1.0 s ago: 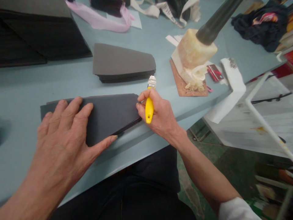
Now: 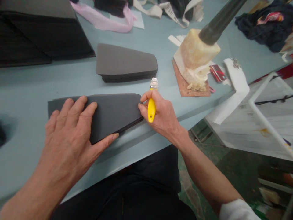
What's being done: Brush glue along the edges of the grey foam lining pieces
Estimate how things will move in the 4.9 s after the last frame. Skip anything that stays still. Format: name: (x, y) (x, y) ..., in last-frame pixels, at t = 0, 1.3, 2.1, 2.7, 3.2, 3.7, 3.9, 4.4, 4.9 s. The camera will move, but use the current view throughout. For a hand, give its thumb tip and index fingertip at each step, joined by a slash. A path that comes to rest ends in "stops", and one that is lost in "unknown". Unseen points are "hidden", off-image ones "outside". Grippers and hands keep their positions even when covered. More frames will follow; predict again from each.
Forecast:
yellow-handled glue brush: (152, 101) (145, 100) stops
right hand: (140, 107)/(142, 103) (130, 106)/(131, 102) (129, 105)/(132, 102) (130, 105)/(132, 102) stops

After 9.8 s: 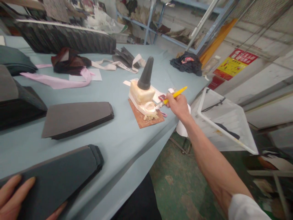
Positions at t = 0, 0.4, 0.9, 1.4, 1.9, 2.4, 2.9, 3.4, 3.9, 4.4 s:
yellow-handled glue brush: (172, 97) (170, 99) (135, 124) (67, 157) (90, 128) (99, 116) (83, 102) (65, 93) (57, 92) (52, 93)
right hand: (167, 94)/(166, 103) (167, 95)/(166, 103) (127, 116)/(132, 122) (41, 151)/(76, 145) (69, 119)/(97, 121) (88, 105)/(104, 112) (71, 88)/(84, 102) (48, 84)/(65, 96) (37, 85)/(58, 96) (32, 89)/(52, 98)

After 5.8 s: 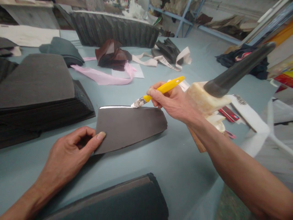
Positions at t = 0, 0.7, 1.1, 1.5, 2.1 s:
yellow-handled glue brush: (157, 92) (181, 96) (200, 96) (142, 134) (117, 151)
right hand: (145, 88)/(150, 99) (172, 93)/(171, 100) (185, 92)/(188, 100) (119, 136)/(135, 134) (83, 164)/(114, 151)

